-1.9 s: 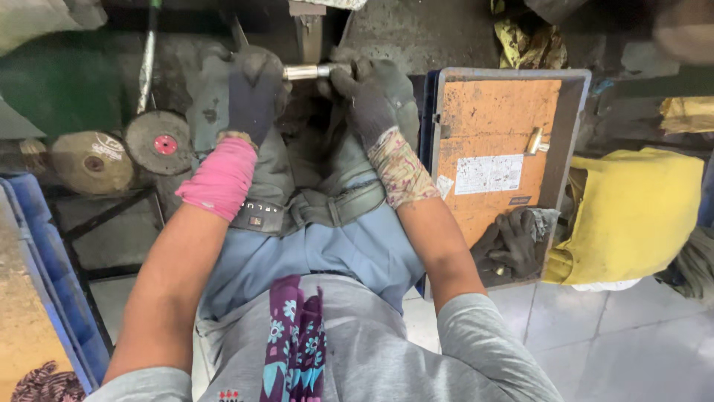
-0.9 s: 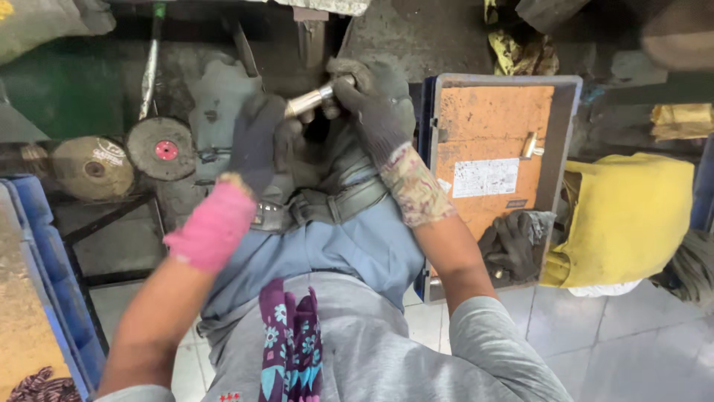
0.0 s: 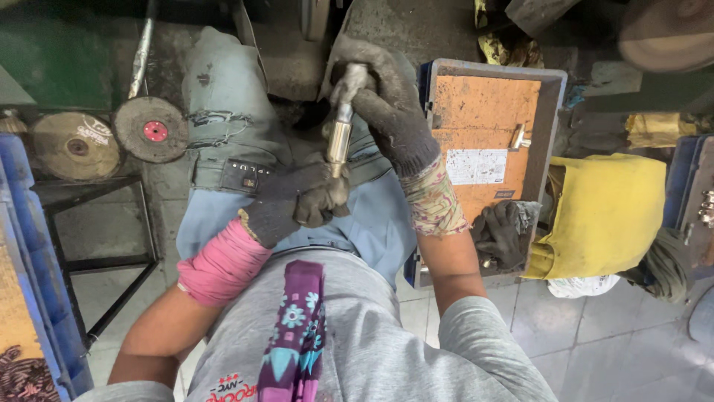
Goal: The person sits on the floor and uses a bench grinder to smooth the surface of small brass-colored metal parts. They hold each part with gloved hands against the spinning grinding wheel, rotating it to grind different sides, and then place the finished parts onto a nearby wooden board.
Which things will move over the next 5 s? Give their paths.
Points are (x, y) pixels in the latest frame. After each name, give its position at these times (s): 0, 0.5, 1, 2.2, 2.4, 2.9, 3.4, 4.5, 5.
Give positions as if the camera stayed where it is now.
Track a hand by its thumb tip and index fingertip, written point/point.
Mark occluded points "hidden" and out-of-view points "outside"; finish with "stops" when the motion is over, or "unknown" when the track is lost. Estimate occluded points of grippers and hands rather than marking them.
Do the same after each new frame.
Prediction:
brass tee fitting: (338, 142) (307, 58) (299, 26) (306, 49) (298, 26) (298, 42) (238, 22) hidden hidden
short steel holding rod: (349, 94) (345, 58) (327, 29) (326, 28) (326, 28) (311, 36) (357, 33) (352, 56) (343, 48)
small grimy holding block: (334, 190) (262, 58) (262, 18) (272, 30) (258, 13) (266, 31) (181, 16) (165, 54) (158, 69)
left hand: (323, 169)/(332, 165) (281, 59)/(276, 52) (280, 17)/(275, 18) (287, 29)/(285, 23) (279, 10)/(270, 9) (283, 28)/(265, 16) (206, 15)/(198, 17) outside (180, 82)/(165, 64)
right hand: (352, 94)/(343, 48) (342, 67)/(343, 43) (329, 35)/(331, 32) (325, 33)/(317, 48) (335, 20)/(329, 24) (322, 26)/(314, 30) (368, 25)/(357, 29) (361, 49)/(360, 62) (361, 46)/(345, 43)

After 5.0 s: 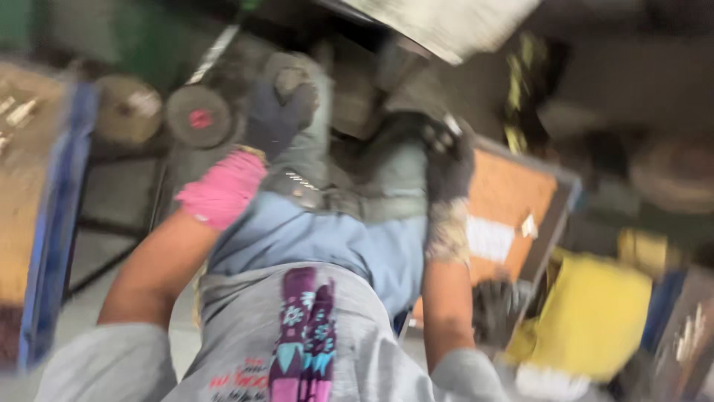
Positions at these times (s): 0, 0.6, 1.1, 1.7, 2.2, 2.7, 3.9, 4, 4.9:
brass tee fitting: (529, 227) (529, 227) (577, 235) (576, 220) (506, 192) (445, 152) (415, 85) (415, 89) (415, 92)
short steel holding rod: (453, 126) (521, 236) (562, 245) (555, 237) (516, 216) (472, 164) (436, 89) (433, 92) (423, 95)
small grimy holding block: (291, 82) (329, 100) (384, 114) (382, 110) (457, 153) (411, 130) hidden hidden hidden
left hand: (303, 98)/(299, 79) (333, 103)/(328, 103) (394, 116)/(394, 100) (386, 115)/(388, 101) (463, 167)/(462, 154) (425, 139)/(421, 137) (392, 84)/(399, 64) (397, 88)/(405, 67) (404, 76)/(397, 77)
right hand: (470, 132)/(457, 123) (521, 243)/(522, 237) (564, 246)/(559, 255) (560, 246)/(555, 237) (532, 228)/(520, 207) (473, 167)/(474, 151) (443, 88)/(437, 85) (439, 91)/(433, 89) (438, 85)/(428, 90)

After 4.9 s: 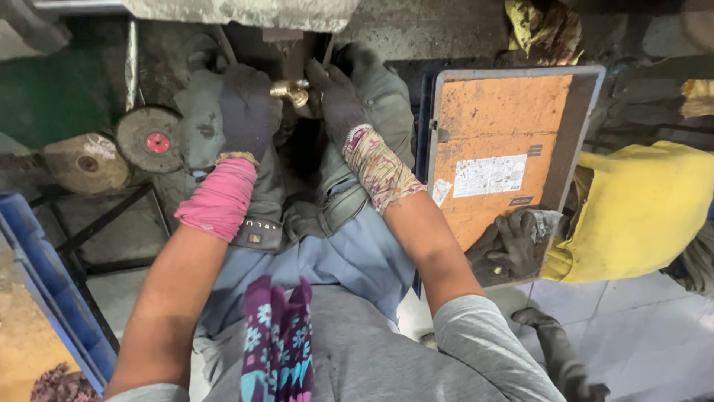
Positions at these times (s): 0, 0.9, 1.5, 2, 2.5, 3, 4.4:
brass tee fitting: (290, 90) (277, 85) (290, 78) (297, 82) (302, 87) (298, 82) (294, 83)
short steel holding rod: (305, 84) (294, 75) (325, 76) (322, 78) (315, 81) (331, 77) (315, 74)
left hand: (265, 82)/(261, 85) (266, 93)/(255, 86) (275, 86)/(262, 77) (279, 81)/(267, 67) (279, 75)/(264, 66) (274, 69)/(268, 68) (282, 84)/(267, 65)
right hand: (312, 65)/(307, 74) (307, 55)/(299, 65) (327, 87)/(325, 65) (327, 72)/(325, 64) (322, 60)/(314, 74) (327, 77)/(325, 62) (321, 65)/(314, 59)

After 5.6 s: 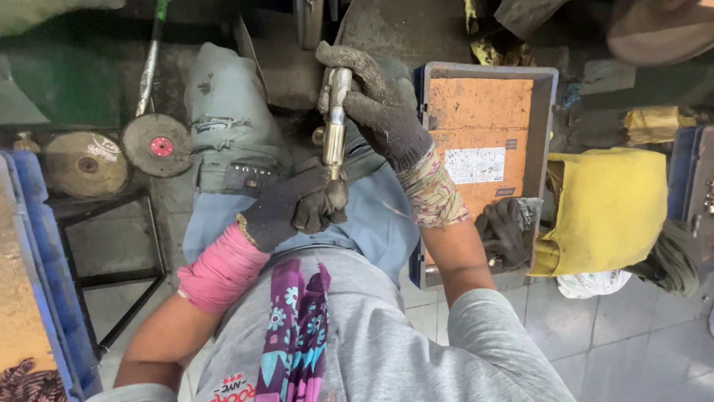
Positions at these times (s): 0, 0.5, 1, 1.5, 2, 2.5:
brass tee fitting: (334, 143) (331, 150) (287, 131) (258, 137) (260, 147) (284, 158)
short steel holding rod: (339, 95) (334, 103) (332, 117) (292, 167) (294, 170) (312, 178)
small grimy holding block: (334, 194) (334, 200) (234, 152) (200, 115) (206, 126) (231, 133)
left hand: (319, 170)/(332, 167) (323, 179)/(335, 178) (263, 158)/(250, 137) (225, 130)/(218, 107) (229, 146)/(230, 126) (261, 147)/(255, 141)
right hand: (340, 100)/(322, 54) (331, 108)/(319, 63) (335, 127)/(325, 100) (288, 191)/(279, 162) (292, 188)/(288, 160) (299, 197)/(299, 175)

